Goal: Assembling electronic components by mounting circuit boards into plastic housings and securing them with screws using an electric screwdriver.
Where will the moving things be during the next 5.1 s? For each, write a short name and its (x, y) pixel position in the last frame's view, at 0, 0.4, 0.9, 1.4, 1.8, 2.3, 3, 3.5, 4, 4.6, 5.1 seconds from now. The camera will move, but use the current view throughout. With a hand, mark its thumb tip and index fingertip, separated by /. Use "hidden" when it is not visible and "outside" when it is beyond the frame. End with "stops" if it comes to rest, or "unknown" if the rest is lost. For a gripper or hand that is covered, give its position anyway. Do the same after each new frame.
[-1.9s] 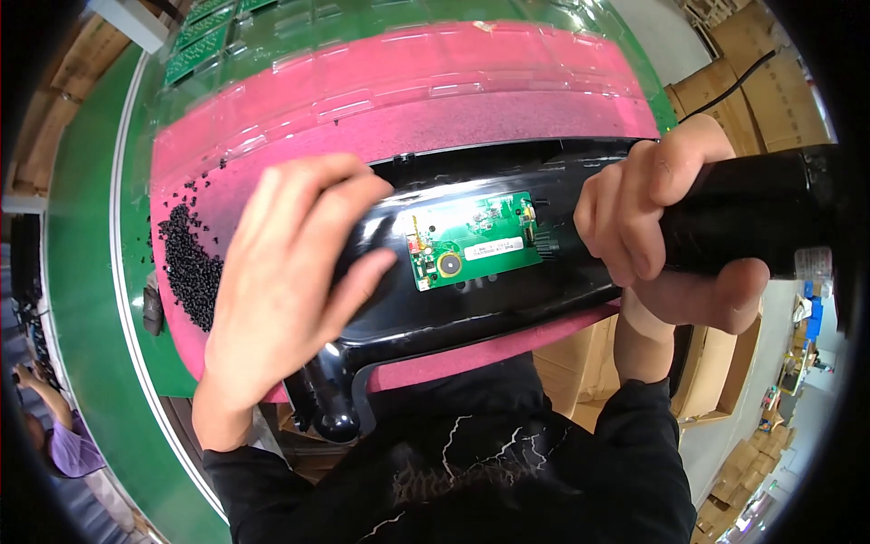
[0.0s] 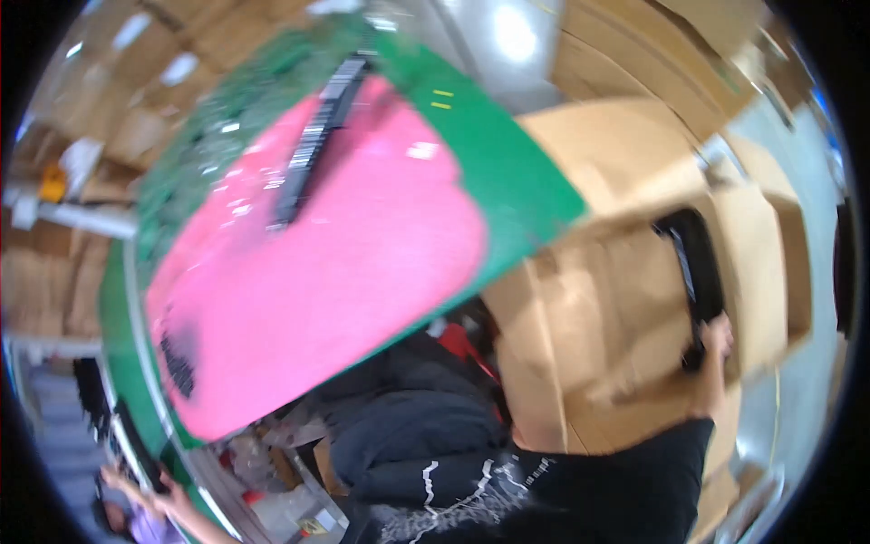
black plastic housing with mounted circuit board: (139, 456) (164, 480) (163, 509) stops
black plastic housing: (699, 279) (692, 257) (654, 277) (645, 201) (290, 305) (283, 303) (291, 312) stops
green circuit board: hidden (124, 261) (124, 261) (124, 261) (124, 261) (133, 246) (115, 303) (182, 324) (253, 371) (263, 319) (273, 318)
left hand: (142, 493)/(131, 487) (151, 489)/(163, 490) (115, 349)/(100, 339) (193, 313)/(190, 287) (213, 302)/(199, 279) (207, 307)/(190, 283) (152, 300)/(117, 280) (218, 355)/(176, 299) (254, 398)/(236, 342) (253, 364)/(232, 303) (254, 365)/(233, 303)
right hand: (684, 315)/(705, 302) (703, 309)/(712, 295) (678, 340)/(681, 336) (710, 289)/(691, 241) (216, 217)/(191, 220) (157, 262)/(153, 240) (164, 277)/(121, 274) (221, 277)/(205, 265) (296, 374)/(279, 327) (314, 324)/(282, 273) (325, 322)/(285, 272)

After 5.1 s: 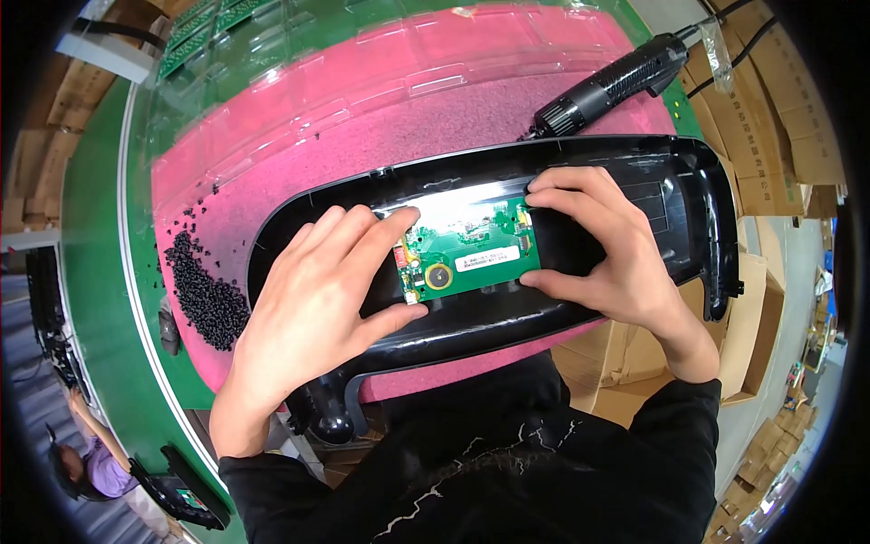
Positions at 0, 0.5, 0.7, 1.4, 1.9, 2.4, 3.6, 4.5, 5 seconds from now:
black electric screwdriver: (612, 86) (612, 86) (612, 86) (612, 86) (612, 86) (612, 86) (612, 86) (629, 83) (597, 22)
pinch of small black screws: hidden hidden hidden hidden hidden hidden hidden (215, 306) (196, 282)
left hand: (403, 310)/(410, 212) (400, 308)/(412, 203) (404, 308)/(407, 201) (388, 460)/(385, 446) (397, 454)/(394, 444) (388, 468)/(385, 461) (397, 472)/(389, 473) (241, 344)/(221, 315) (217, 302)/(211, 292)
right hand: (543, 273)/(537, 200) (541, 280)/(557, 169) (646, 386)/(812, 172) (764, 334)/(813, 280) (762, 367)/(828, 310) (759, 361)/(836, 301) unknown

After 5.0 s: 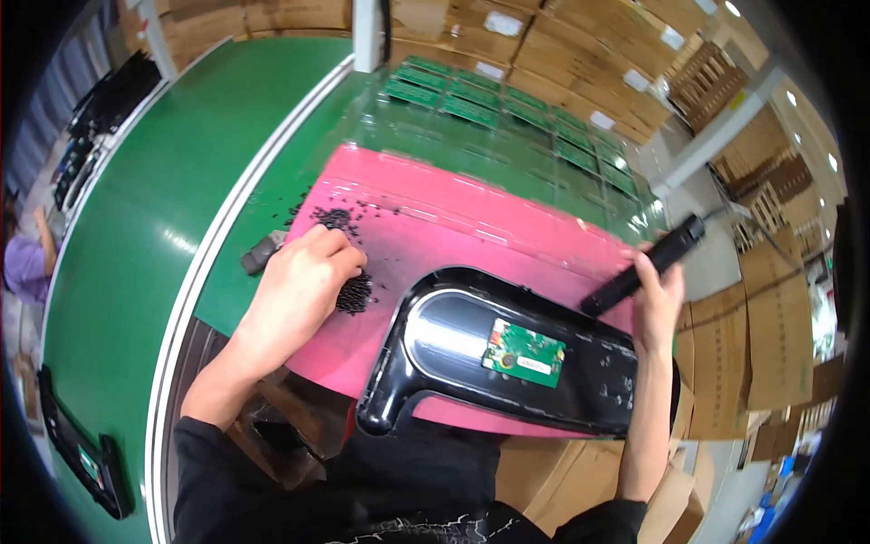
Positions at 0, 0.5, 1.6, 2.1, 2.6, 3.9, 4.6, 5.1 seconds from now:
black electric screwdriver: (644, 267) (671, 339) (639, 380) (638, 375) (637, 378) (664, 342) (657, 341) (638, 387)
pinch of small black screws: (348, 252) (555, 342) (517, 346) (514, 344) (517, 344) hidden hidden hidden
left hand: (350, 277)/(354, 267) (533, 333)/(549, 326) (506, 347)/(514, 338) (500, 342)/(512, 338) (502, 342)/(513, 335) (501, 349)/(497, 341) (483, 371)/(474, 359) (496, 382)/(494, 362)
right hand: (652, 251)/(665, 234) (761, 345)/(727, 288) (714, 459)/(707, 387) (713, 447)/(702, 377) (709, 456)/(701, 387) (701, 360)/(657, 315) (657, 346)/(634, 309) (696, 410)/(657, 378)

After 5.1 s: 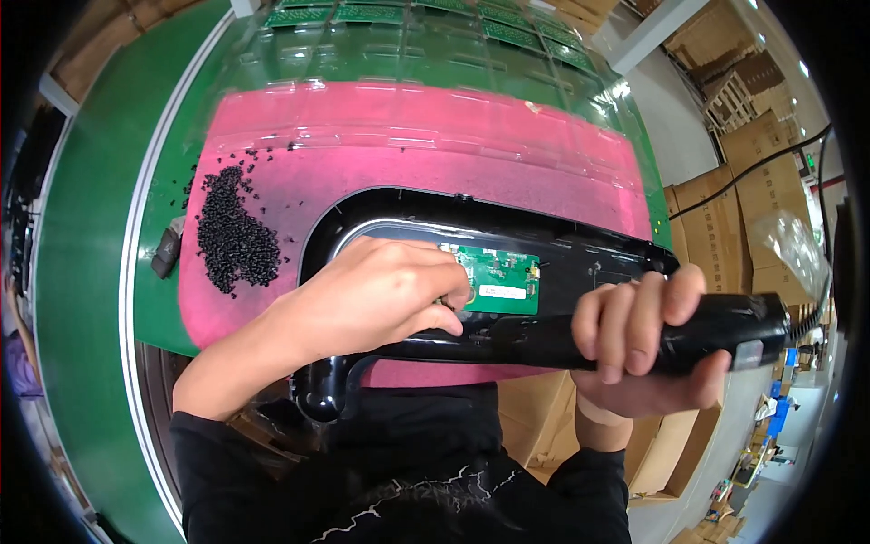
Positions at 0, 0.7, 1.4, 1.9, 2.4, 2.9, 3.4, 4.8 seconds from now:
black electric screwdriver: (652, 333) (641, 356) (673, 315) (653, 331) (640, 351) (667, 314) (663, 302) (641, 332)
pinch of small black screws: hidden (481, 318) hidden hidden (473, 310) hidden hidden (469, 304)
left hand: (458, 324)/(451, 299) (463, 327)/(465, 305) (452, 277)/(438, 262) (452, 313)/(451, 291) (453, 323)/(459, 298) (449, 258)/(428, 258) (440, 269)/(439, 260) (452, 318)/(457, 294)
right hand: (734, 363)/(676, 311) (747, 442)/(732, 349) (722, 354)/(676, 282) (733, 395)/(704, 320) (729, 447)/(715, 359) (721, 356)/(678, 282) (727, 329)/(675, 270) (755, 395)/(733, 323)

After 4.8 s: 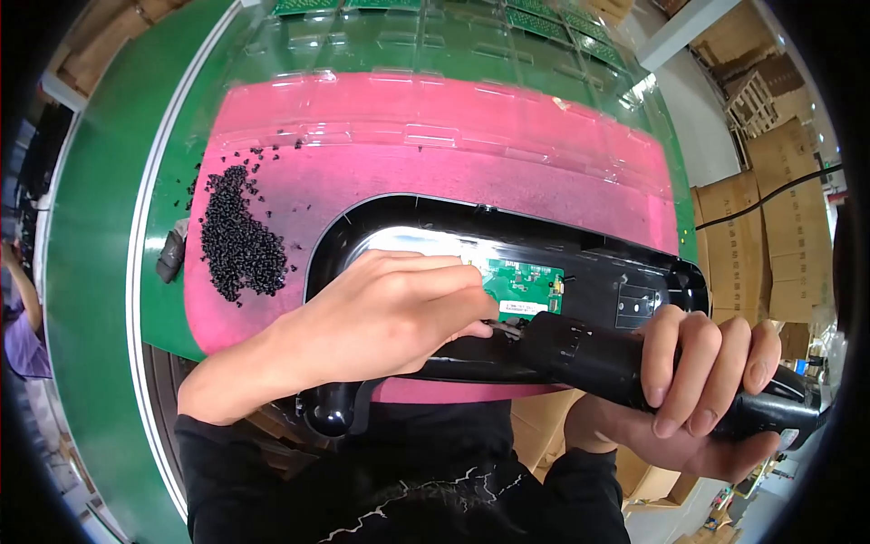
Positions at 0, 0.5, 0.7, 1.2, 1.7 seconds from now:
black electric screwdriver: (666, 375) (665, 391) (663, 395) (698, 352) (697, 335)
left hand: (468, 335)/(474, 311) (473, 331)/(480, 314) (473, 329)/(487, 315) (470, 290)/(453, 294) (469, 291)/(462, 283)
right hand: (766, 454)/(759, 377) (755, 490)/(755, 406) (733, 506)/(742, 415) (750, 396)/(712, 316) (736, 365)/(690, 281)

